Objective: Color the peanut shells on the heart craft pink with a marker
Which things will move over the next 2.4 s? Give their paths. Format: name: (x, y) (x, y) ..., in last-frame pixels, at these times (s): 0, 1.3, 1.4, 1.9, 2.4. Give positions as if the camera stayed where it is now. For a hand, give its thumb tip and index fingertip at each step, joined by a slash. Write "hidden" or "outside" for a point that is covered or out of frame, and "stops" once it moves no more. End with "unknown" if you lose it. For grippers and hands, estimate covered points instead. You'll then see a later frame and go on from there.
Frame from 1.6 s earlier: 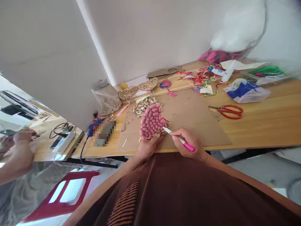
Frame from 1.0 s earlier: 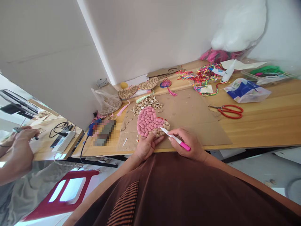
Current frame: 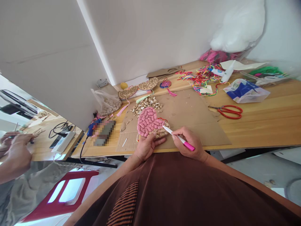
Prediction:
pink peanut shell heart: (151, 124) (169, 124) (175, 125) (169, 130) (156, 128)
pink and white marker: (179, 138) (202, 112) (204, 104) (173, 105) (171, 125)
left hand: (157, 131)/(154, 123) (157, 141)/(173, 146) (158, 144)/(169, 145) (162, 134)/(159, 115) (161, 130)/(160, 130)
right hand: (175, 136)/(173, 135) (189, 113)/(197, 110) (190, 107)/(197, 102) (166, 112)/(165, 108) (165, 124)/(163, 127)

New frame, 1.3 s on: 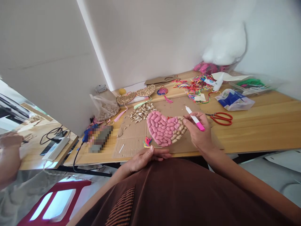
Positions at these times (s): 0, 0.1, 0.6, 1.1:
pink peanut shell heart: (166, 130) (171, 131) (166, 136) (153, 134)
pink and white marker: (195, 119) (197, 111) (169, 112) (167, 131)
left hand: (154, 147)/(169, 152) (155, 150)/(165, 150) (159, 139)/(156, 121) (158, 136)/(157, 135)
right hand: (184, 120)/(191, 117) (185, 114)/(191, 110) (162, 118)/(162, 115) (162, 130)/(160, 133)

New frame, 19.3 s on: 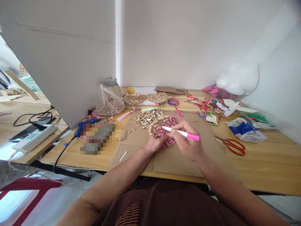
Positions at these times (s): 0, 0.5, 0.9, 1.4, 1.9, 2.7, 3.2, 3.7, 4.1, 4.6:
pink peanut shell heart: (164, 128) (163, 130) (164, 126) (168, 129) (169, 128) (172, 125) (171, 124) (171, 121) stops
pink and white marker: (181, 132) (190, 121) (193, 120) (193, 119) (193, 116) (194, 117) (190, 121) (192, 122) (190, 129) (187, 129)
left hand: (171, 134)/(168, 138) (170, 132)/(166, 130) (170, 128)/(165, 126) (171, 128)/(166, 124) unknown
right hand: (173, 130)/(173, 132) (184, 119)/(187, 123) (189, 116)/(190, 120) (194, 115)/(193, 118) (193, 113)/(191, 117) (192, 112)/(188, 115) (181, 116)/(183, 117) (186, 121)/(181, 119) (179, 129)/(180, 123) (178, 129)/(176, 122)

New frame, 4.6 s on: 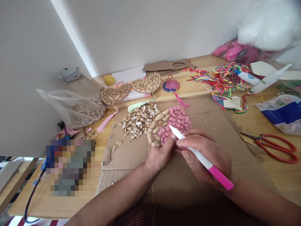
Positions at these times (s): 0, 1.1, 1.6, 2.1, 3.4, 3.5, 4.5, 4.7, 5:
pink peanut shell heart: (169, 126) (173, 129) (173, 129) (175, 130) stops
pink and white marker: (201, 157) (213, 159) (216, 158) (216, 163) (218, 145) (218, 145) (214, 157) (217, 159) (217, 165)
left hand: (178, 132)/(174, 120) (186, 140)/(180, 126) (184, 139)/(183, 129) (187, 141)/(183, 129) (182, 142)/(180, 131) (182, 141)/(180, 131) (185, 141)/(181, 129) stops
right hand: (182, 151)/(178, 144) (186, 150)/(186, 147) (188, 149)/(188, 148) (188, 152)/(188, 151) (194, 138)/(194, 147) (193, 137)/(193, 147) (188, 146)/(189, 150) (188, 148)/(188, 149) (187, 149)/(187, 151)

